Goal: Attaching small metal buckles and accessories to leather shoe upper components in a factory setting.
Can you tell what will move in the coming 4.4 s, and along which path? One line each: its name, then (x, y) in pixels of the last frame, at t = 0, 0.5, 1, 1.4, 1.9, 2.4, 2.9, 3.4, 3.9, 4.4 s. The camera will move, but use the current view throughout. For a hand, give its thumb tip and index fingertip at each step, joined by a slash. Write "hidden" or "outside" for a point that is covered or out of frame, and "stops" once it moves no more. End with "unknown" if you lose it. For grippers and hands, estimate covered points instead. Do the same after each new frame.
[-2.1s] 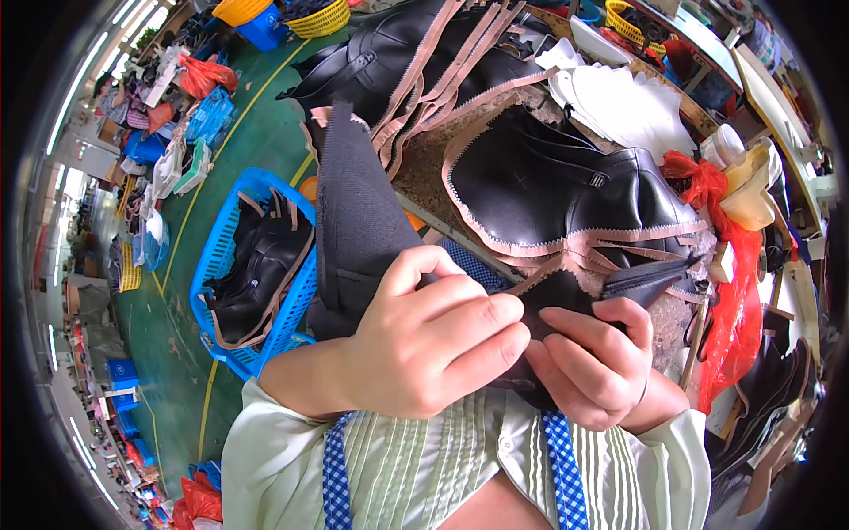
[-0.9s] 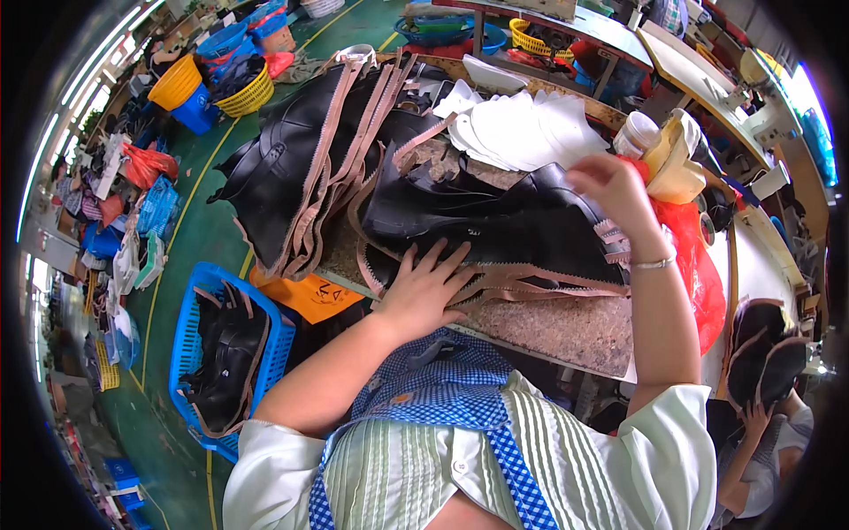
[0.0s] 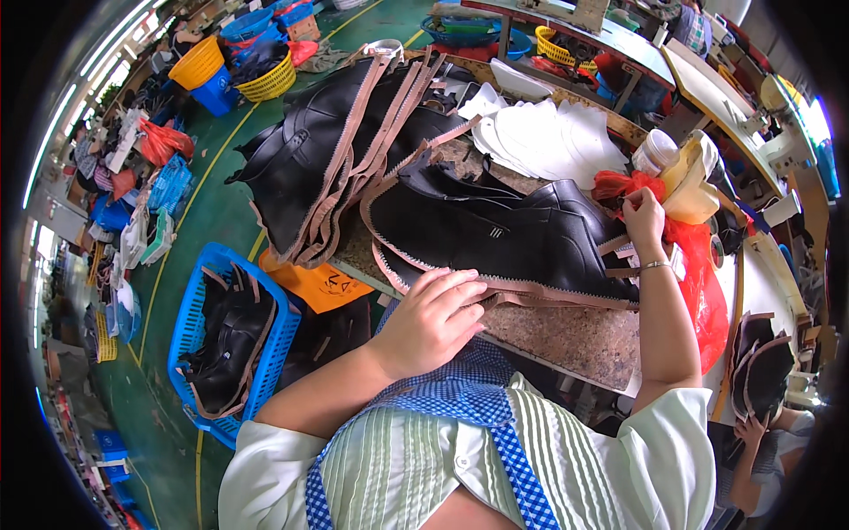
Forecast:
small ridged metal buckle: hidden hidden hidden (515, 289) (490, 312) (478, 318) (472, 316) (473, 317) (469, 341) (492, 341)
left hand: (477, 329)/(480, 311) (488, 298)/(490, 282) (482, 300)/(483, 289) (503, 301)/(503, 284) (477, 321)/(479, 313) (470, 325)/(474, 326) (474, 322)/(458, 311) (463, 332)/(467, 298) (457, 354)/(460, 331) (292, 147)/(270, 142)
right hand: (628, 199)/(631, 196) (578, 198)/(575, 192) (627, 198)/(626, 189) (526, 296)/(522, 287) (494, 331)/(497, 317) (483, 339)/(485, 328) (480, 318)/(484, 291) (486, 309)/(478, 300) (481, 333)/(472, 328) (498, 338)/(497, 329)

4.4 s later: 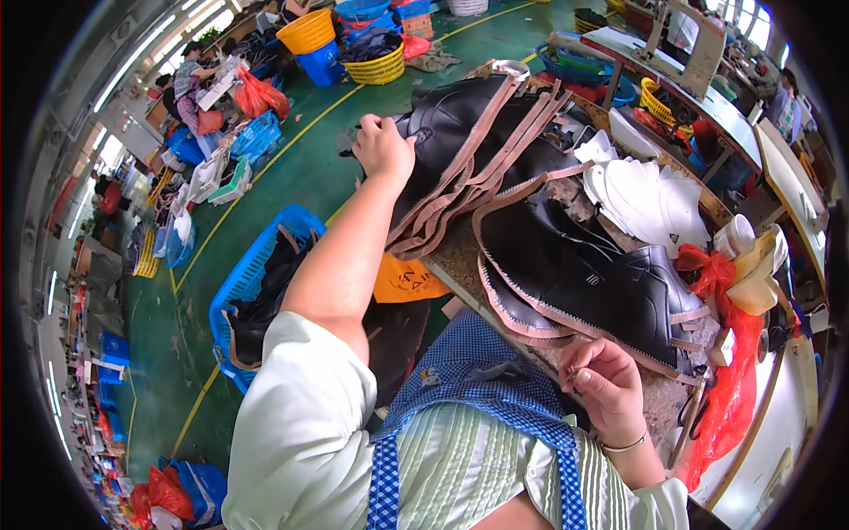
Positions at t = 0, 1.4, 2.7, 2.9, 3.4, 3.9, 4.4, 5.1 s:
black leather shoe upper with pink trim: (438, 139) (538, 341) (550, 305) (549, 306) (550, 309) (542, 296) (539, 370) (515, 376)
small ridged metal buckle: (573, 378) (549, 362) (542, 374) (544, 380) (540, 382) (533, 391) hidden hidden
left hand: (415, 139)/(395, 128) (524, 350)/(533, 339) (530, 389)/(523, 366) (529, 396)/(528, 372) (523, 393)/(526, 372) (513, 395)/(530, 377) (519, 387)/(538, 366) (521, 412)/(537, 409)
right hand: (579, 376)/(580, 368) (551, 376)/(559, 361) (546, 384)/(576, 366) (546, 388)/(575, 378) (551, 390)/(571, 386) (548, 392)/(600, 353) (554, 401)/(573, 389) (550, 422)/(571, 413)

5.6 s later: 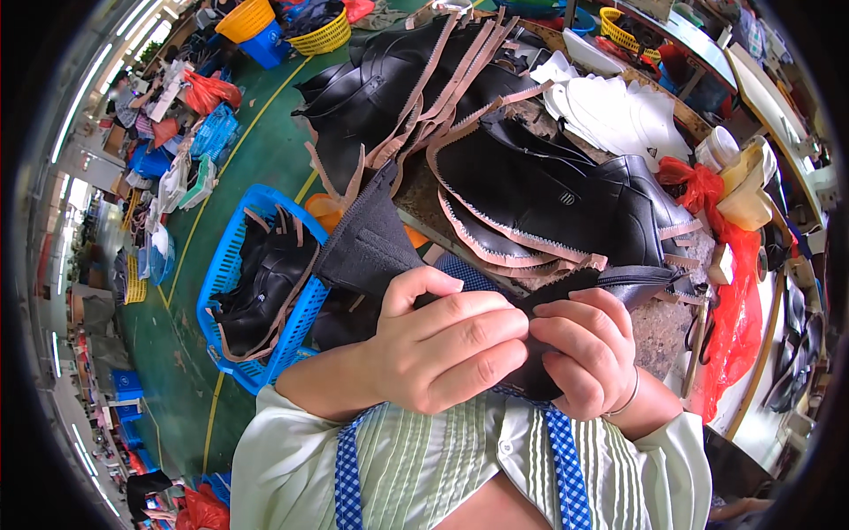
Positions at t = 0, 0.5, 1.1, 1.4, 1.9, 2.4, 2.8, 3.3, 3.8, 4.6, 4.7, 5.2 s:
black leather shoe upper with pink trim: (484, 307) (485, 307) (495, 310) (491, 305) (498, 307) (476, 309) (482, 306) (557, 272) (525, 263) (512, 291) (513, 290) (524, 269)
small ridged metal buckle: hidden hidden hidden hidden hidden hidden hidden (513, 279) (505, 245) (505, 255) (507, 255) (513, 240)
left hand: (501, 354)/(515, 348) (504, 355)/(516, 349) (495, 342)/(506, 343) (511, 342)/(518, 329) (501, 343)/(519, 331) (503, 349)/(519, 334) (507, 359)/(519, 351) (495, 282)/(488, 260) (490, 243)/(507, 244) (499, 256)/(514, 244) (502, 256)/(516, 245) (503, 241)/(511, 229)
right hand: (535, 362)/(555, 354) (531, 368)/(542, 364) (547, 364)/(554, 354) (554, 350)/(562, 331) (552, 359)/(551, 352) (544, 341)/(562, 299) (557, 361)/(547, 337) (564, 300)/(620, 314) (521, 282)/(522, 252) (520, 272)/(519, 259) (521, 270)/(520, 257) (529, 258)/(543, 248)

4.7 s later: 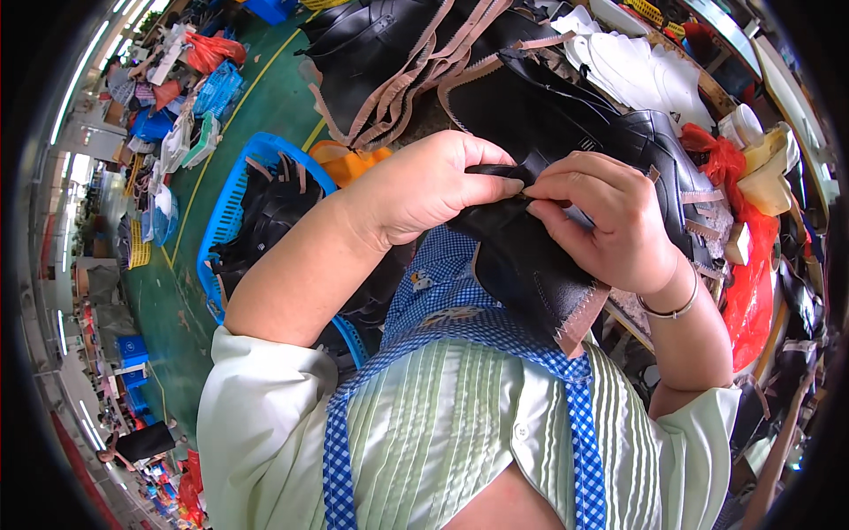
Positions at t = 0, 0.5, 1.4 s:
black leather shoe upper with pink trim: (531, 232) (544, 208) (531, 145)
small ridged metal buckle: (525, 192) (533, 175) (559, 202)
left hand: (520, 192)/(535, 183) (522, 176)/(530, 165) (537, 212)/(541, 200)
right hand: (541, 210)/(541, 194) (551, 196)/(568, 185) (563, 223)/(571, 215)

